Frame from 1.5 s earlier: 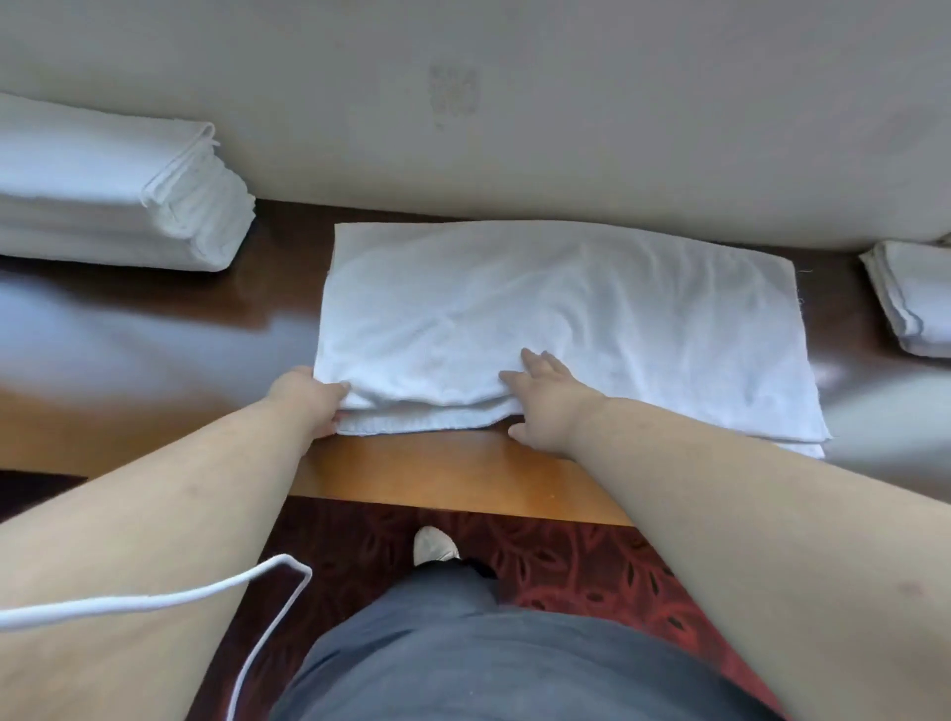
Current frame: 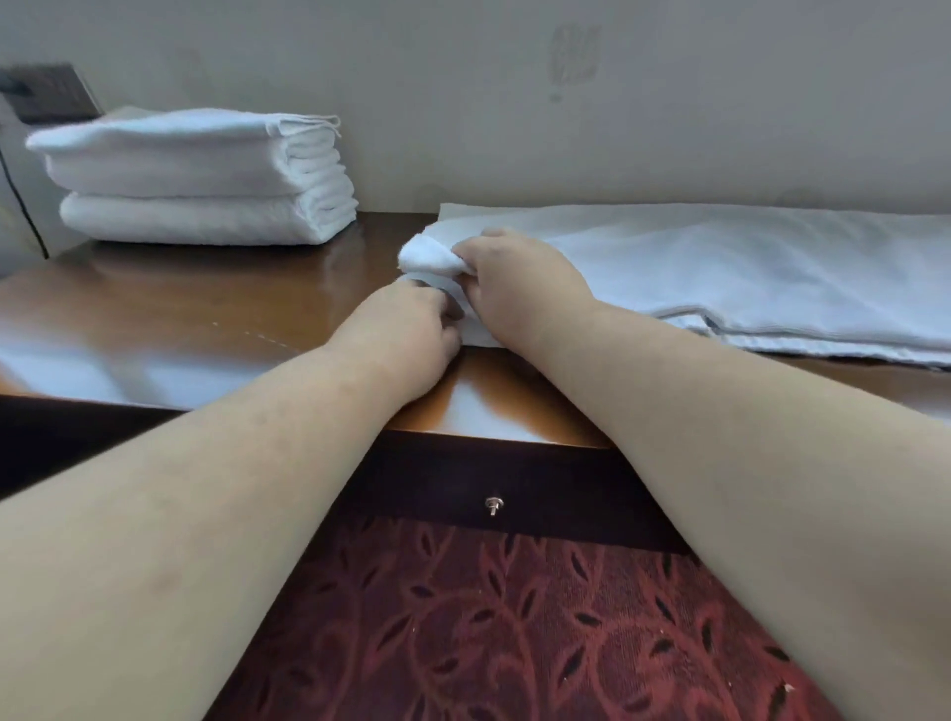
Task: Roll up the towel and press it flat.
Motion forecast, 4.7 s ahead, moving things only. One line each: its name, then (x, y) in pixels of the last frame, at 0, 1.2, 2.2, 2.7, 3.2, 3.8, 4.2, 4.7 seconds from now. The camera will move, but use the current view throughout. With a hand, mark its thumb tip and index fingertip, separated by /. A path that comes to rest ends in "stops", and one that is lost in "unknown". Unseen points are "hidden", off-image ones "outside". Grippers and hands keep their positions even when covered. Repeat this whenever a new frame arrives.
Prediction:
white towel: (691, 275) (751, 275) (683, 260) (629, 247) (603, 265) (590, 267) (631, 260) (737, 261)
left hand: (447, 318)/(455, 304) (424, 306)/(443, 285) (414, 232)/(410, 246) (440, 242)/(435, 248) (430, 214)/(407, 234) (431, 215)/(405, 228) (488, 247)/(482, 226) (548, 284)/(546, 267)
right hand: (470, 273)/(476, 289) (611, 322)/(605, 297) (571, 346)/(575, 333) (393, 308)/(411, 298) (384, 319)/(378, 319) (371, 324)/(358, 319) (372, 348)/(357, 325) (592, 282)/(581, 268)

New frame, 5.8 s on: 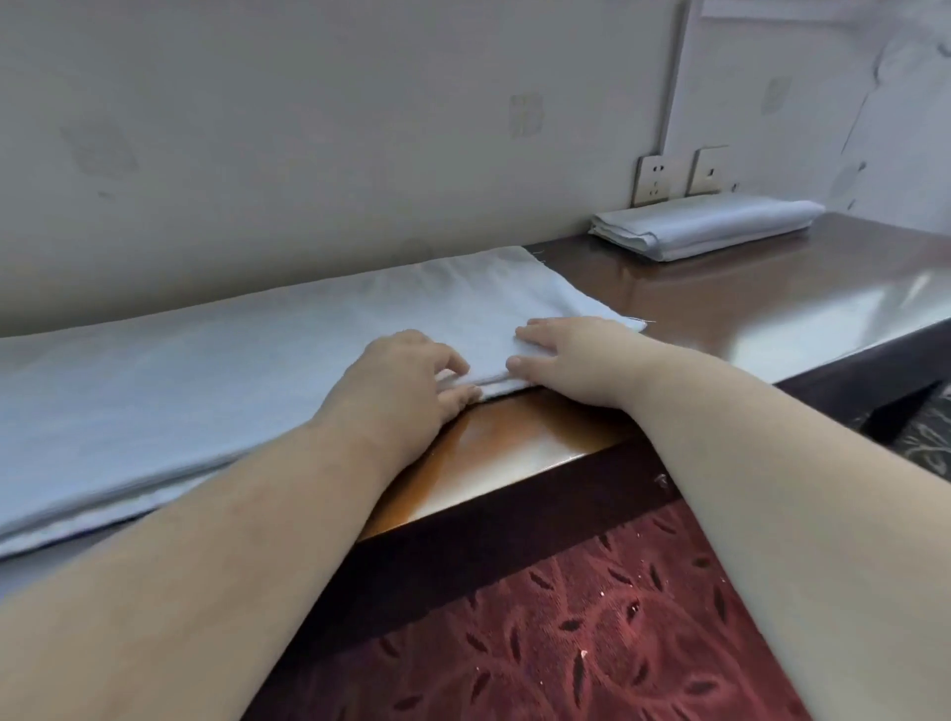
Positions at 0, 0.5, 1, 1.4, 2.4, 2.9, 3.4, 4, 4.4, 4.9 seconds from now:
white towel: (267, 372) (296, 367) (292, 347) (241, 352) (442, 365) (449, 343) (451, 349) (436, 356) (365, 301) (212, 219)
left hand: (482, 379)/(470, 364) (460, 344)/(447, 359) (504, 386)/(452, 390) (365, 415)/(356, 413) (518, 244)/(535, 245) (537, 249)/(526, 247) (550, 246)/(533, 247) (537, 242)/(534, 249) (511, 167)/(506, 173) (305, 51)/(305, 81)
right hand: (511, 354)/(517, 329) (617, 319)/(594, 315) (633, 301)/(627, 329) (589, 363)/(607, 333) (655, 339)/(657, 349) (667, 281)/(670, 284) (679, 309)/(678, 313) (661, 326)/(667, 331) (629, 277)/(619, 280) (415, 219)/(417, 182)

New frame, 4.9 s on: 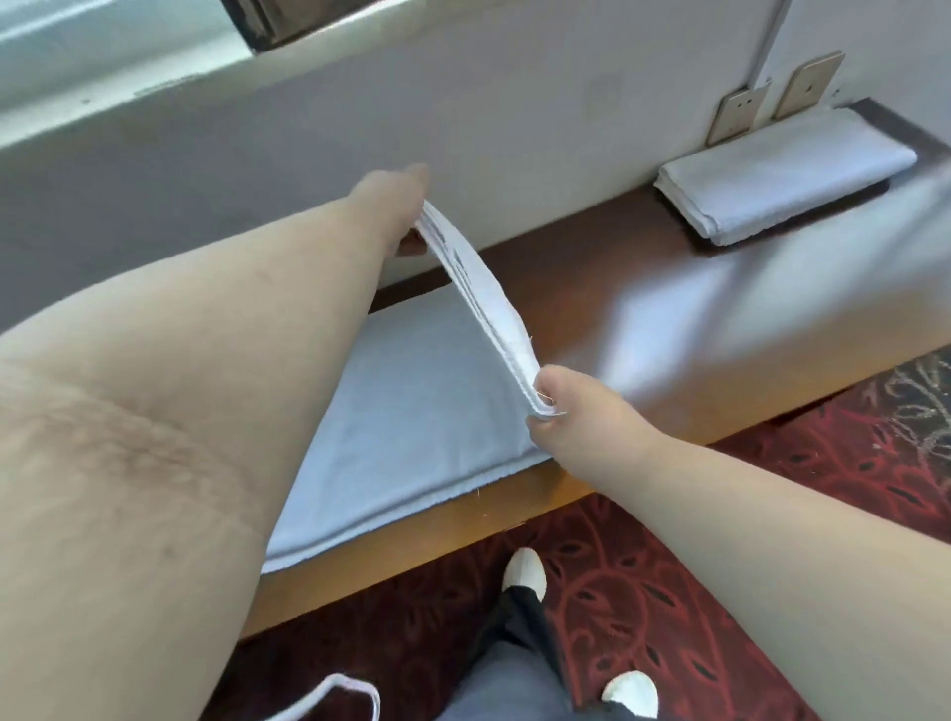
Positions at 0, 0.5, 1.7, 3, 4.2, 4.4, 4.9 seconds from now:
white towel: (423, 409) (319, 407) (330, 418) (333, 431) (354, 422) (362, 418) (342, 432)
left hand: (422, 180)/(422, 199) (265, 261)/(266, 232) (343, 467)/(333, 420) (377, 467)/(381, 419) (327, 399)/(314, 363) (291, 390)/(253, 369) (271, 488)/(259, 455)
right hand: (543, 415)/(549, 415) (252, 441)/(310, 437) (405, 473)/(406, 424) (433, 539)/(420, 470) (342, 399)/(339, 358) (361, 364)/(376, 320) (405, 442)/(406, 396)

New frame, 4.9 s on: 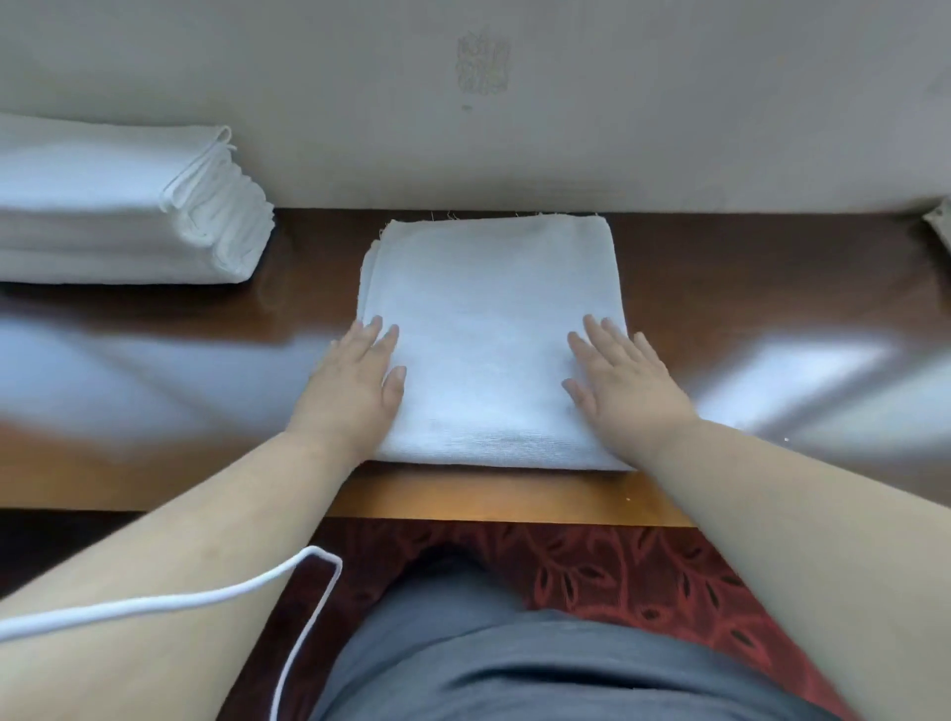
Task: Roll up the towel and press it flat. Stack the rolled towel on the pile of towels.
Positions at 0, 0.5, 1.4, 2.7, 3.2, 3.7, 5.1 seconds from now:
white towel: (493, 339) (491, 349) (525, 397) (500, 315) (498, 315) (496, 315) (453, 117)
left hand: (397, 367)/(389, 328) (353, 453)/(381, 407) (365, 498)/(368, 486) (406, 302)/(390, 264) (478, 321)/(472, 280) (459, 322)/(457, 284) (246, 98)/(244, 148)
right hand: (567, 378)/(574, 331) (631, 467)/(611, 424) (703, 484)/(677, 464) (617, 325)/(595, 285) (537, 318)/(560, 273) (537, 318)/(558, 280) (673, 22)/outside

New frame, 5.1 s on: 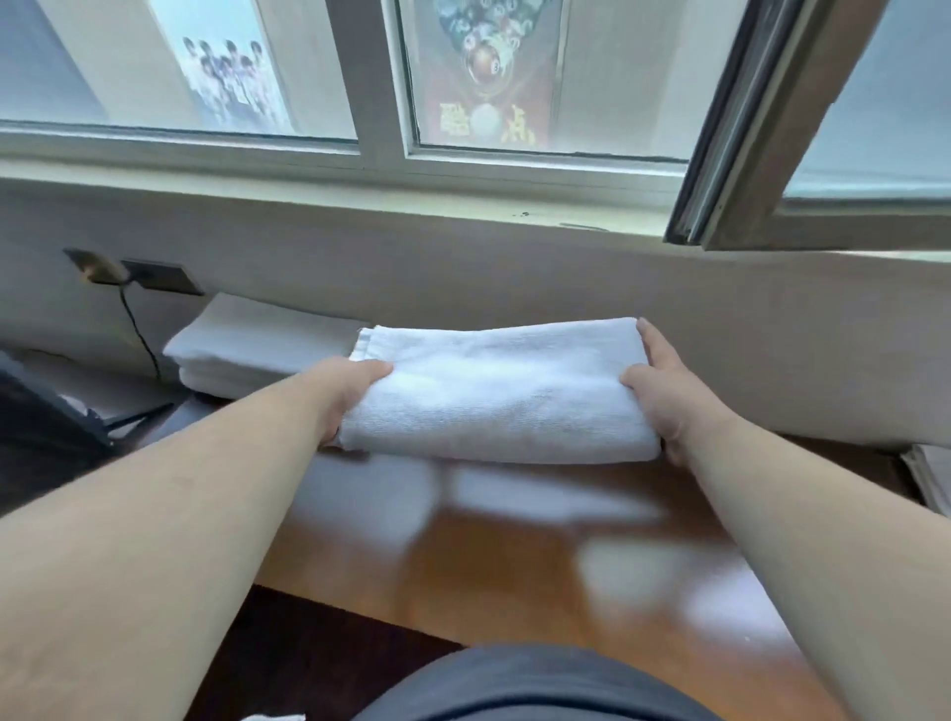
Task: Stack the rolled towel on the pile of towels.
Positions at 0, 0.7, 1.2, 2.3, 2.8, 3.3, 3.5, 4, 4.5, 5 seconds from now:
white towel: (502, 391) (343, 325) (185, 238) (236, 319) (237, 317) (241, 322) (236, 318) (238, 321) (213, 310) (226, 311)
left hand: (397, 367)/(388, 382) (204, 257)/(226, 253) (125, 201)/(144, 190) (187, 311)/(206, 297) (201, 307)/(214, 293) (223, 318)/(236, 293) (223, 313)/(243, 289) (228, 313)/(241, 293) (270, 346)/(289, 309) (294, 370)/(312, 318)
right hand: (623, 371)/(632, 314) (514, 301)/(490, 270) (345, 252)/(339, 210) (324, 337)/(322, 312) (321, 338)/(328, 318) (285, 325)/(317, 305) (283, 321)/(312, 297) (330, 324)/(356, 325) (295, 370)/(307, 343) (311, 381)/(330, 357)

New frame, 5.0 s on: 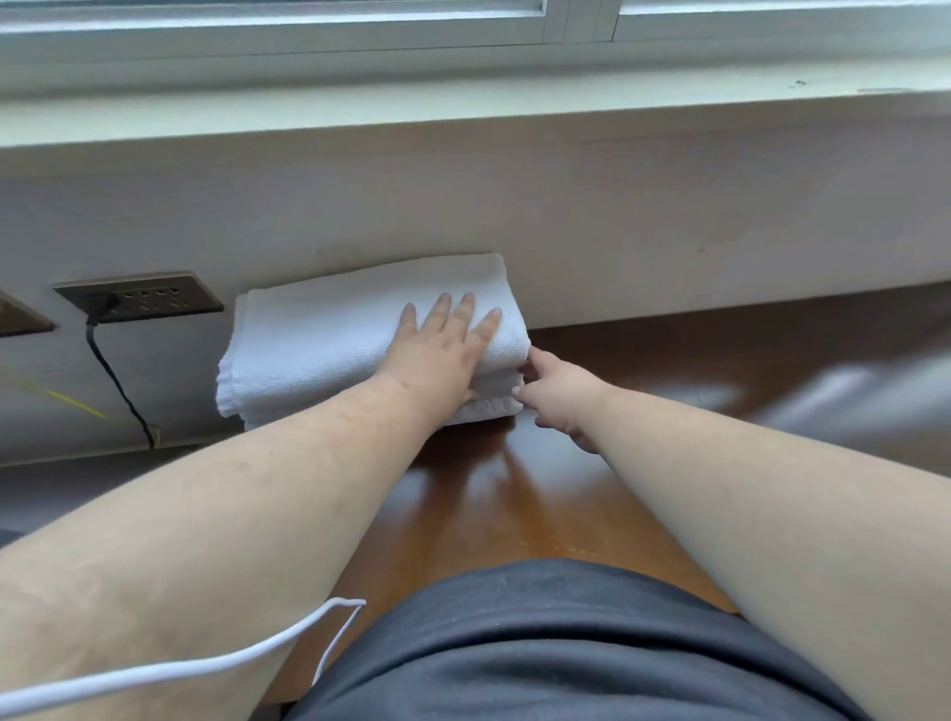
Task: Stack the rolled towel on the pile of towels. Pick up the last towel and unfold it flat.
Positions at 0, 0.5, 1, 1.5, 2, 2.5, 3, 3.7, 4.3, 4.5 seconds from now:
white towel: (371, 327) (371, 325) (367, 323) (381, 325) (381, 332) (465, 361) hidden hidden hidden hidden
left hand: (475, 380)/(491, 301) (466, 375)/(485, 296) (430, 380)/(448, 300) (315, 397)/(316, 327) (320, 409)/(318, 319) (510, 302)/(500, 225) outside outside outside outside
right hand: (519, 387)/(511, 346) (523, 370)/(509, 348) (492, 324)/(501, 343) (500, 335)/(532, 329) (450, 393)/(458, 302) (696, 274)/(720, 232) outside outside outside outside

